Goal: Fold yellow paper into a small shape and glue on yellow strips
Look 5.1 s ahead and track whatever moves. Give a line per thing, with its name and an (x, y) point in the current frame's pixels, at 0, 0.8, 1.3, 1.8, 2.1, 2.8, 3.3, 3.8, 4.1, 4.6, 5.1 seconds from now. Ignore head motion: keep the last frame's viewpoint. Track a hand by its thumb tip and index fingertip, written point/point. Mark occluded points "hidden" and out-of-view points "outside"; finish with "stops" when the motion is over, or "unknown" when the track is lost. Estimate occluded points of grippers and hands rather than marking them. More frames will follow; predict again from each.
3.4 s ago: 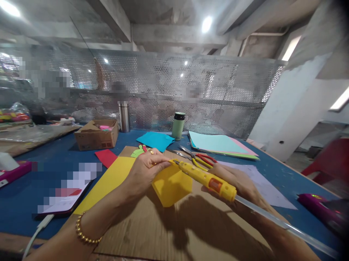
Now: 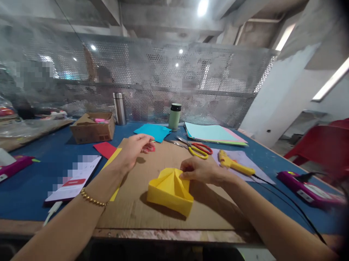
folded yellow paper box: (171, 192) (187, 193) stops
yellow hot glue gun: (233, 163) (226, 161) (226, 158) (197, 172) stops
left hand: (154, 136)/(157, 142) (191, 204)/(186, 199) (190, 204)/(181, 204) (191, 208)/(178, 203) (191, 208)/(177, 206) stops
right hand: (180, 178)/(186, 179) (232, 165)/(232, 164) (232, 163)/(233, 164) (203, 180)/(209, 190) (203, 182)/(214, 193) (199, 180)/(213, 193) (197, 181)/(211, 191) (198, 180)/(210, 189) (198, 178)/(208, 185) (199, 179)/(210, 188) (198, 180)/(210, 188)

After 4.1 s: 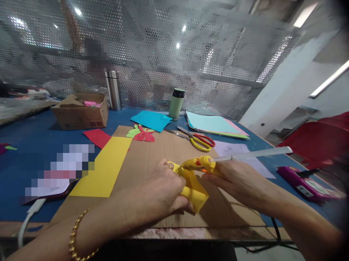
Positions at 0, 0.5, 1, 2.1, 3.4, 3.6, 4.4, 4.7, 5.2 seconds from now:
yellow hot glue gun: (200, 165) (201, 165) (201, 166) (202, 165) (201, 164) (201, 164) (236, 150) (239, 161) (248, 170)
left hand: (193, 207)/(180, 204) (195, 206)/(180, 204) (195, 207)/(180, 204) (198, 208)/(180, 203) (196, 209)/(182, 204) (196, 208)/(184, 205) (197, 209)/(180, 202) (197, 205)/(184, 201) (190, 210)/(183, 197)
right hand: (203, 173)/(211, 180) (204, 174)/(214, 183) (203, 175)/(215, 183) (203, 173)/(216, 183) (203, 173)/(215, 183) (203, 173)/(215, 183) (236, 160)/(235, 161) (246, 166)/(242, 160) (197, 175)/(184, 175)

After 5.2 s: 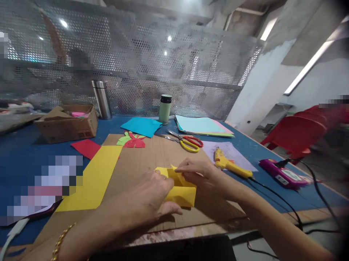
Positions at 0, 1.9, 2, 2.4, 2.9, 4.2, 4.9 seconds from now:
folded yellow paper box: (179, 188) (171, 190) (171, 190) (170, 188) (171, 189) (172, 188) (173, 191)
right hand: (185, 175)/(173, 176) (173, 183)/(171, 182) (173, 183)/(170, 181) (176, 183)/(170, 180) (176, 183)/(170, 179) (175, 165)/(177, 165) (180, 172)/(180, 171)

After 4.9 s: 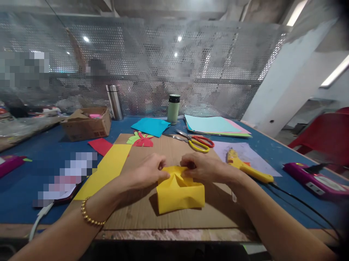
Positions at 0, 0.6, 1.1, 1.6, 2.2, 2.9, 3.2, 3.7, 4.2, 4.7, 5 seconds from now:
folded yellow paper box: (180, 191) (175, 172) (175, 171) (175, 172) (181, 165) (182, 166) (181, 166) (182, 165) (179, 161) stops
left hand: (167, 174)/(163, 170) (174, 152)/(167, 156) (172, 151)/(171, 155) unknown
right hand: (187, 172)/(188, 172) (176, 154)/(183, 157) (181, 149)/(181, 156) (186, 143)/(180, 152) (182, 145)/(184, 151) (182, 146)/(182, 151) (183, 147)/(181, 149) (183, 147)/(178, 146) (187, 146)/(184, 143) (188, 147)/(182, 141) (190, 149)/(182, 142)

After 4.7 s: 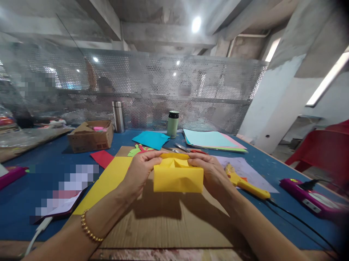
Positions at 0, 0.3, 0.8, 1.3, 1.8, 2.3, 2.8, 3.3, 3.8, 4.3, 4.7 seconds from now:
folded yellow paper box: (178, 174) (177, 174) (180, 173) (176, 177) (175, 178) (175, 188) (174, 188) (178, 198) (177, 196) (180, 187) (182, 190)
left hand: (167, 159)/(168, 154) (166, 160)/(167, 156) (163, 158)/(165, 158) (168, 158)/(166, 154) (168, 159)/(168, 159) (172, 168)/(171, 174) (173, 168)/(172, 175) (176, 175)/(174, 184) (176, 173)/(173, 181) (171, 163)/(168, 170) (171, 165)/(167, 175)
right hand: (187, 162)/(181, 156) (188, 164)/(181, 157) (186, 163)/(183, 159) (184, 159)/(183, 161) (183, 161)/(180, 161) (179, 168)/(177, 169) (182, 163)/(185, 174) (173, 172)/(182, 179) (174, 175)/(178, 182) (177, 171)/(178, 175) (178, 171)/(180, 177)

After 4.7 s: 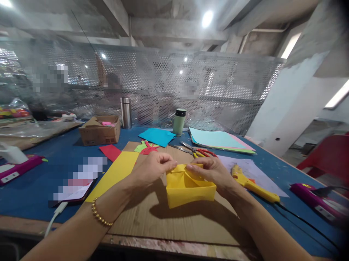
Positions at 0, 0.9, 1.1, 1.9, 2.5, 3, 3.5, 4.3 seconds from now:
folded yellow paper box: (189, 187) (187, 183) (187, 183) (184, 179) (181, 178) (183, 178) (181, 175) (176, 171)
left hand: (179, 161)/(174, 171) (177, 162)/(173, 168) (177, 161)/(173, 167) (180, 161)/(177, 167) (178, 165)/(175, 168) (178, 163)/(174, 169) (177, 160)/(173, 164) (171, 157)/(172, 158)

